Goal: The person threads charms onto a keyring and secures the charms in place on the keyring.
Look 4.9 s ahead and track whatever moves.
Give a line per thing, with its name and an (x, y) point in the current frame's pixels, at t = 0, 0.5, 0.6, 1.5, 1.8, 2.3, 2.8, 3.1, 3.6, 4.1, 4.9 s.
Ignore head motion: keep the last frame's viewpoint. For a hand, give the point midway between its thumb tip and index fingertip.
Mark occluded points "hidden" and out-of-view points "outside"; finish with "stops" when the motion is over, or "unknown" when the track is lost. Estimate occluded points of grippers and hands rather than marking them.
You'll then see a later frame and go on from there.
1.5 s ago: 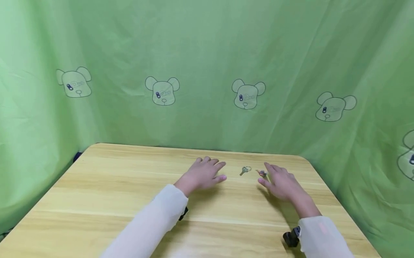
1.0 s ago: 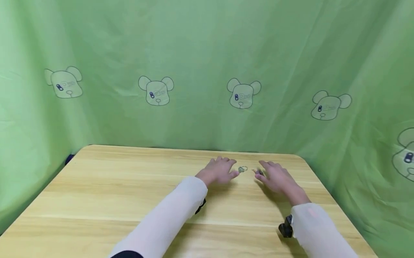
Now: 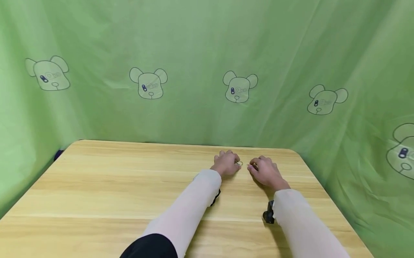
metal keyring with a key: (240, 164) (240, 164) (240, 164) (242, 165) (241, 169) (241, 170) (239, 172) (239, 167) (237, 166) (217, 165) (199, 164)
small metal key charm: (254, 166) (251, 166) (250, 166) (251, 166) hidden hidden hidden hidden hidden (236, 158) (211, 160)
left hand: (250, 163) (250, 164) (250, 164) (251, 165) (251, 168) (251, 168) (251, 165) (251, 162) (248, 160) (229, 156) (211, 155)
right hand: (259, 165) (259, 166) (259, 166) (261, 167) (262, 167) (262, 167) (263, 168) (265, 166) (260, 160) (245, 156) (220, 155)

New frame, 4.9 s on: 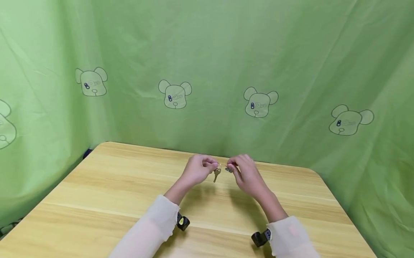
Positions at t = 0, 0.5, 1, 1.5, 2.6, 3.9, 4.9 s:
small metal key charm: (229, 169) (222, 170) (222, 171) (222, 171) (222, 172) (220, 171) hidden

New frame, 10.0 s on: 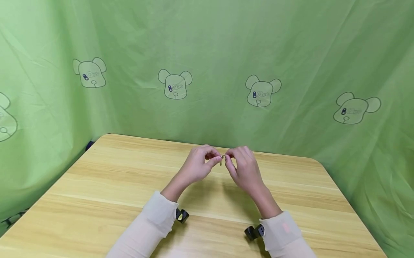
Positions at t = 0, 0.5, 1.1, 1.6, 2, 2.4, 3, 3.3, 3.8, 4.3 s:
metal keyring with a key: (221, 158) (220, 161) (219, 158) (218, 158) (217, 156) (215, 157) (208, 174) (206, 185) (204, 190) (204, 192)
small metal key charm: (224, 157) (223, 157) (222, 157) (221, 157) (220, 156) (217, 157) (209, 175) (206, 186) (203, 193) (204, 194)
left hand: (231, 158) (230, 158) (228, 156) (227, 153) (226, 152) (224, 152) (219, 166) (215, 178) (213, 184) (212, 185)
right hand: (237, 155) (235, 156) (235, 156) (234, 156) (232, 156) (232, 157) (229, 171) (228, 181) (224, 189) (225, 188)

